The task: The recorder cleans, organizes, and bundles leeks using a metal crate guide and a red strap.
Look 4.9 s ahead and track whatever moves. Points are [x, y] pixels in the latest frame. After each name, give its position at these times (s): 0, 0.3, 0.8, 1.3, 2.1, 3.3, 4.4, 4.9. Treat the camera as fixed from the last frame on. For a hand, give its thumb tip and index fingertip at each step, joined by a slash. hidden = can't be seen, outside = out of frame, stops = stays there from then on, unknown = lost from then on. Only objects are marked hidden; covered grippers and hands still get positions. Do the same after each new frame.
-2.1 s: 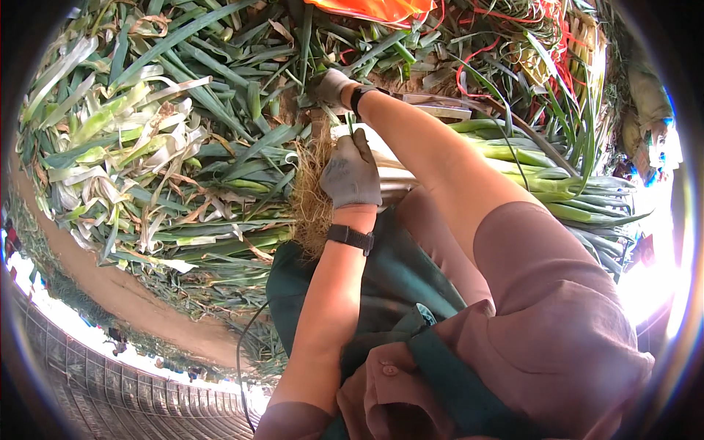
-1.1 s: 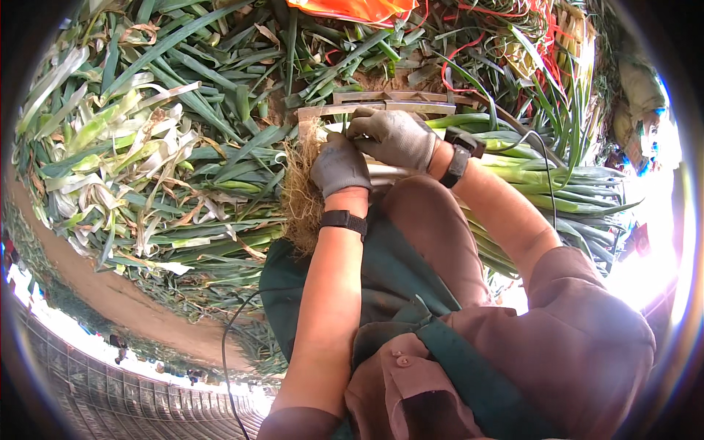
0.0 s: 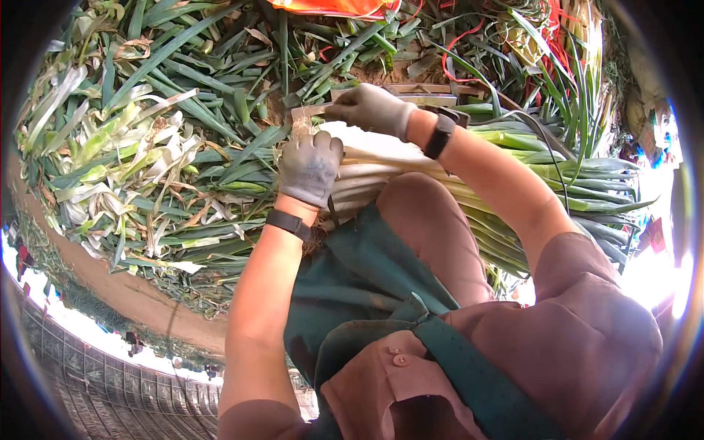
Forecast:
thin green tying strip: [330, 203] [320, 130] [330, 207] [333, 177] [335, 160] [342, 171] [335, 150] [341, 153]
left hand: [330, 147]/[329, 146] [336, 154]/[335, 151] [336, 155]/[334, 156] [319, 162]/[321, 156] [340, 171]/[337, 168] [339, 173]/[335, 168] [346, 175]/[346, 168] [333, 146]/[337, 153]
right hand: [329, 116]/[339, 116] [317, 116]/[322, 119] [336, 141]/[319, 131] [316, 124]/[328, 127] [356, 155]/[362, 145] [347, 161]/[349, 151] [324, 128]/[324, 130] [327, 121]/[326, 126]

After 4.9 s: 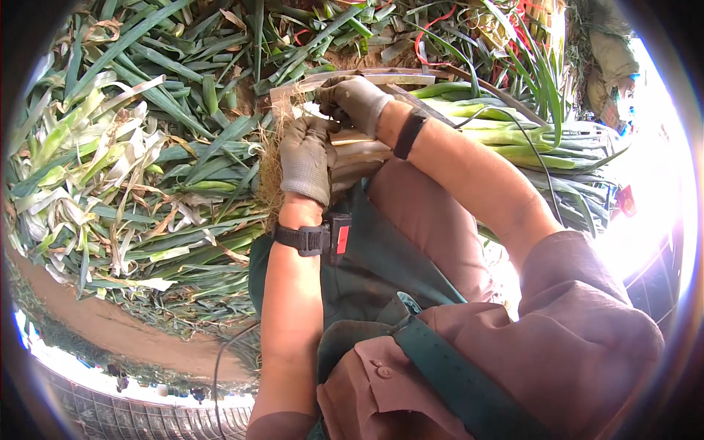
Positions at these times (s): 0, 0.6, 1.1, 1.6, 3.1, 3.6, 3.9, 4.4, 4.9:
left hand: [321, 120]/[326, 127] [330, 144]/[336, 143] [328, 158]/[325, 146] [323, 154]/[329, 141] [323, 128]/[333, 137] [311, 123]/[328, 127] [312, 125]/[328, 129] [320, 121]/[337, 128] [323, 119]/[336, 135]
right hand: [310, 98]/[309, 103] [301, 84]/[299, 89] [292, 91]/[290, 93] [302, 113]/[298, 105] [311, 94]/[312, 93] [288, 88]/[293, 90] [292, 85]/[298, 87] [299, 86]/[302, 85] [302, 83]/[301, 81]

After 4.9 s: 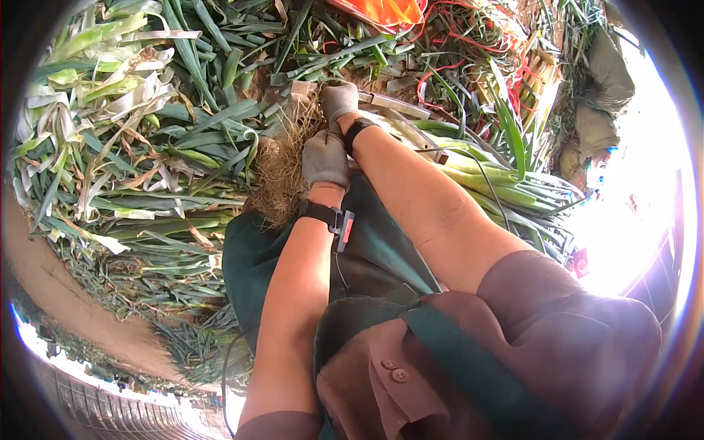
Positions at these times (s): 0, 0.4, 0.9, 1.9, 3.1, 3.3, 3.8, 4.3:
thin green tying strip: hidden hidden [329, 172] hidden [319, 178] [320, 179] [320, 161] [320, 159]
left hand: [342, 115]/[346, 134] [345, 114]/[349, 128] [328, 116]/[331, 121] [331, 134]/[323, 130] [331, 145]/[320, 128] [329, 142]/[322, 126] [313, 153]/[314, 143] [315, 164]/[308, 158]
right hand: [326, 82]/[324, 81] [335, 86]/[338, 85] [356, 81]/[348, 88] [230, 177]/[228, 159] [336, 166]/[338, 169] [330, 168]/[333, 171] [318, 177]/[313, 176] [320, 182]/[317, 179]

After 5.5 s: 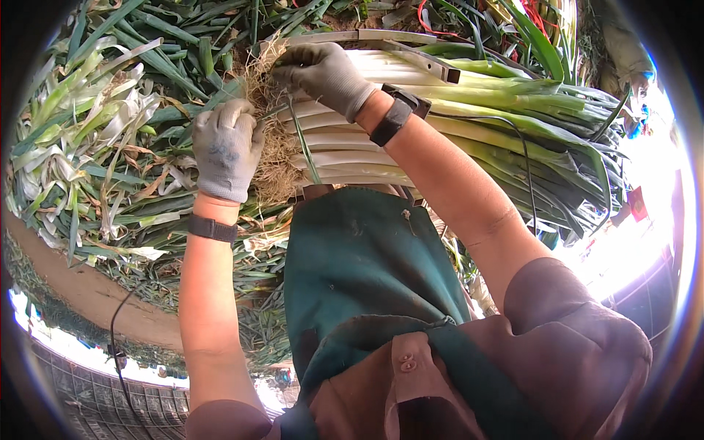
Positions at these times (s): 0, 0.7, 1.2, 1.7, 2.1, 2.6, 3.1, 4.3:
large bundle of leeks: [451, 126] [451, 126] [451, 126] [451, 126] [451, 126] [451, 126] [451, 126] [471, 131]
thin green tying strip: [299, 134] [300, 136] [310, 159] [298, 137] [302, 135] [301, 136] [303, 137] hidden
left hand: [256, 122]/[252, 120] [294, 98]/[284, 90] [301, 90]/[280, 91] [296, 90]/[291, 94] [288, 92]/[293, 94] [285, 83]/[280, 80] [285, 108]/[287, 106] [356, 97]/[343, 61]
right hand: [276, 77]/[274, 71] [294, 79]/[287, 74] [302, 79]/[309, 77] [301, 78]/[306, 73] [299, 92]/[306, 88] [297, 79]/[292, 71] [297, 71]/[301, 60] [499, 63]/[503, 60]

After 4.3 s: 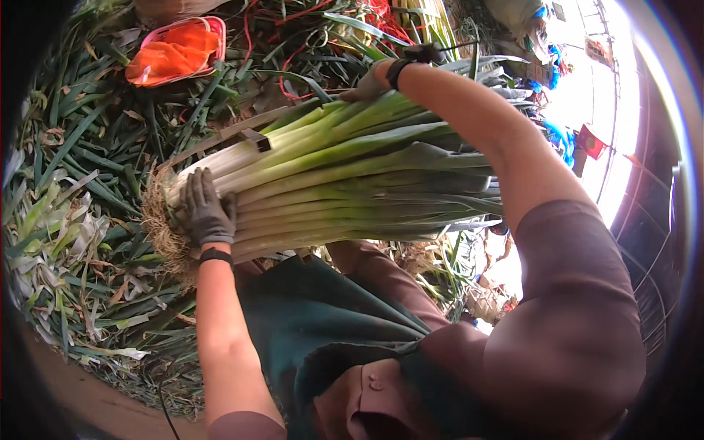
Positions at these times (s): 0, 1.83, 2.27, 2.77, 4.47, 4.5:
large bundle of leeks: [341, 176] [388, 158] [367, 168] [375, 165] [410, 144] [409, 144]
left hand: [227, 191]/[206, 167] [447, 143]/[427, 110] [455, 135]/[432, 106] [453, 137]/[432, 107] [441, 140]/[423, 110] [442, 138]/[424, 109]
right hand: [333, 101]/[349, 94] [428, 97]/[416, 107] [396, 72]/[376, 71] [341, 101]/[324, 98] [441, 137]/[419, 95] [439, 135]/[418, 95]

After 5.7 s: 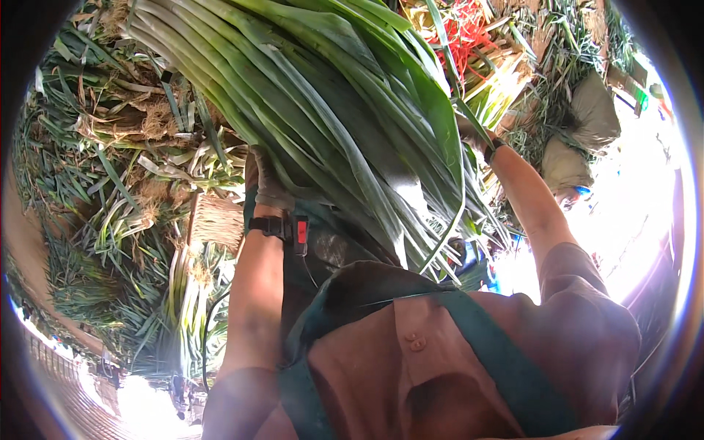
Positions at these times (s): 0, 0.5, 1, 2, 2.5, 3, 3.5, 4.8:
large bundle of leeks: [303, 88] [304, 82] [300, 77] [341, 85] [351, 88] [331, 93] [350, 80] [368, 76]
left hand: [248, 144]/[278, 128] [307, 157]/[326, 138] [345, 186]/[365, 176] [354, 113]/[335, 88] [398, 183]/[390, 170] [404, 140]/[421, 119] [403, 136]/[419, 110] [386, 138]/[405, 111]
right hand: [436, 128]/[435, 120] [444, 133]/[443, 122] [439, 137]/[440, 123] [405, 131]/[420, 98] [407, 132]/[418, 94] [400, 136]/[415, 102] [394, 139]/[415, 108] [413, 61]/[406, 56]

